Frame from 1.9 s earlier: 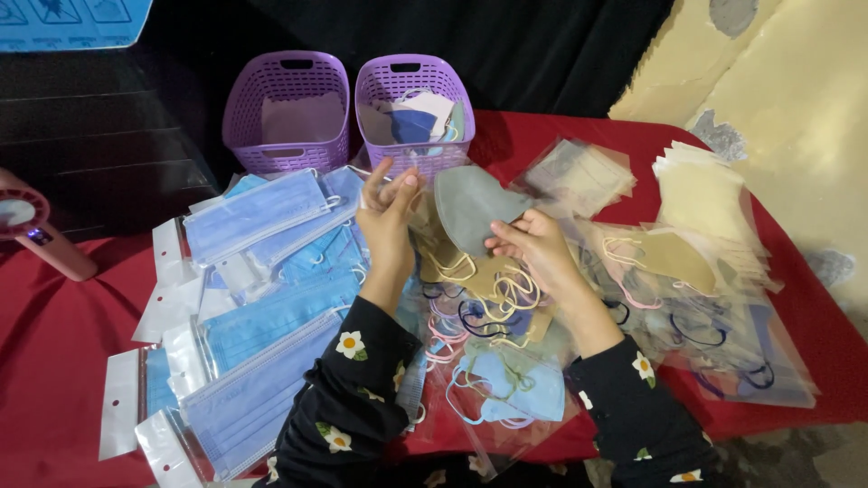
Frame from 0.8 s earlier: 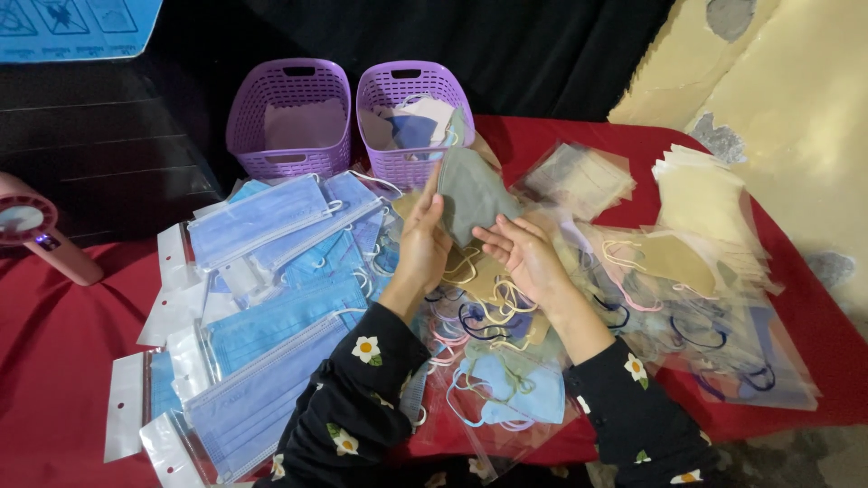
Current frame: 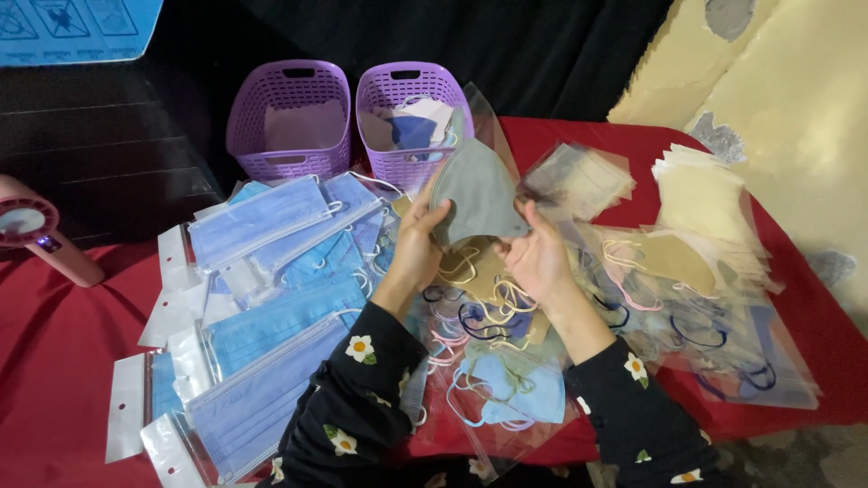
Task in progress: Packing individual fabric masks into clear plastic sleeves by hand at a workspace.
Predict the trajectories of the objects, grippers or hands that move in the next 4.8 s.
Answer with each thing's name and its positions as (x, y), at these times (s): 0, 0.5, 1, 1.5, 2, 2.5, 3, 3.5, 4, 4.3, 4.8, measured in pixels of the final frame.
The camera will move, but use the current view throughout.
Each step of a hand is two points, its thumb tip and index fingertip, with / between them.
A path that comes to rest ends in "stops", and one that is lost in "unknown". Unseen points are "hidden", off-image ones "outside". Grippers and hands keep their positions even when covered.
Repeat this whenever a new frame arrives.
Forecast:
gray fabric mask: (477, 192) (491, 194) (491, 191) (507, 180) (500, 185) (507, 187) (461, 186) (512, 254) stops
clear plastic sleeve: (476, 168) (491, 173) (491, 167) (506, 160) (502, 162) (510, 182) (462, 183) (513, 257) stops
pale pink fabric mask: (376, 131) (376, 131) (376, 131) (376, 131) (376, 131) (376, 131) (376, 131) (376, 131) (378, 123) (379, 119) (459, 79)
left hand: (452, 198)/(440, 157) (474, 212)/(462, 169) (474, 216)/(444, 163) (489, 224)/(498, 222) (479, 216)/(470, 201) (514, 237)/(508, 244) (429, 193)/(406, 175) (440, 216)/(432, 186) (403, 133)/(383, 130) (379, 129)/(365, 129) (403, 90)/(417, 61)
right hand: (529, 200)/(509, 207) (491, 217)/(501, 227) (486, 222)/(497, 211) (511, 214)/(517, 211) (502, 216)/(505, 213) (512, 209)/(519, 215) (509, 206)/(516, 214) (531, 202)/(524, 197) (454, 283)/(459, 229) (451, 291)/(459, 228) (541, 204)/(542, 193)

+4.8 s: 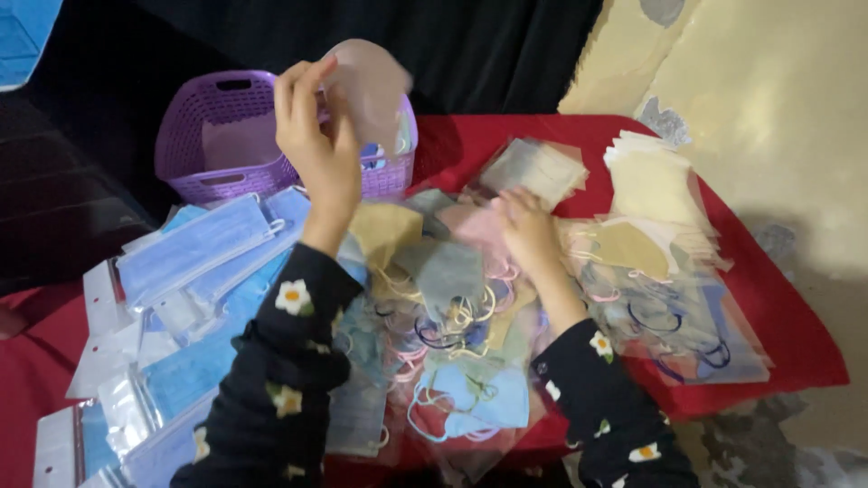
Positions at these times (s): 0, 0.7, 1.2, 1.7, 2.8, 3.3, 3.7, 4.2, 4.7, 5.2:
pale pink fabric mask: (368, 92) (427, 254) (401, 268) (401, 268) (401, 268) (396, 270) (420, 230) (413, 239) (411, 250) (407, 232)
clear plastic sleeve: hidden (493, 154) (439, 164) (434, 169) (407, 232) (399, 232) (390, 238) (412, 225) (414, 223) (403, 206)
left hand: (332, 100)/(340, 69) (441, 247)/(422, 208) (422, 221)/(401, 185) (410, 212)/(353, 189) (365, 196)/(357, 194) (362, 193)/(355, 192) (351, 190)/(344, 189) (382, 196)/(376, 190) (398, 214)/(370, 173) (398, 211)/(353, 162)
right hand: (497, 204)/(498, 191) (495, 193)/(494, 177) (455, 227)/(484, 171) (477, 205)/(513, 172) (449, 262)/(461, 242) (450, 252)/(450, 245) (492, 201)/(499, 199) (472, 208)/(481, 206) (461, 213)/(474, 199) (446, 227)/(445, 227)

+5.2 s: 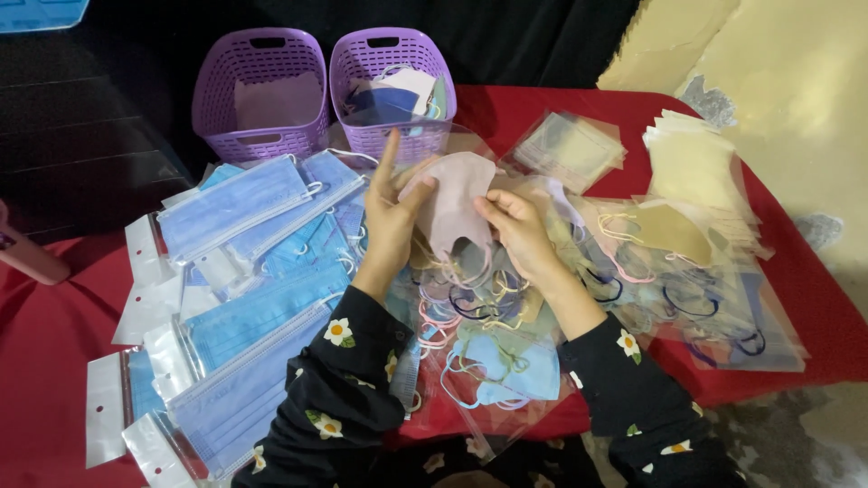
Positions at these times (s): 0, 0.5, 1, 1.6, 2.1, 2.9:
pale pink fabric mask: (454, 198) (464, 192) (462, 182) (453, 181) (463, 176) (440, 209)
clear plastic sleeve: (437, 176) (453, 173) (460, 172) (454, 171) (465, 167) (438, 208)
left hand: (435, 180)/(390, 128) (446, 194)/(410, 134) (459, 196)/(425, 140) (460, 181)/(449, 163) (490, 222)/(480, 191) (402, 208)/(386, 143)
right hand: (478, 201)/(476, 201) (487, 190)/(499, 188) (483, 196)/(508, 177) (477, 197)/(475, 189) (493, 181)/(482, 178) (603, 162)/(607, 158)

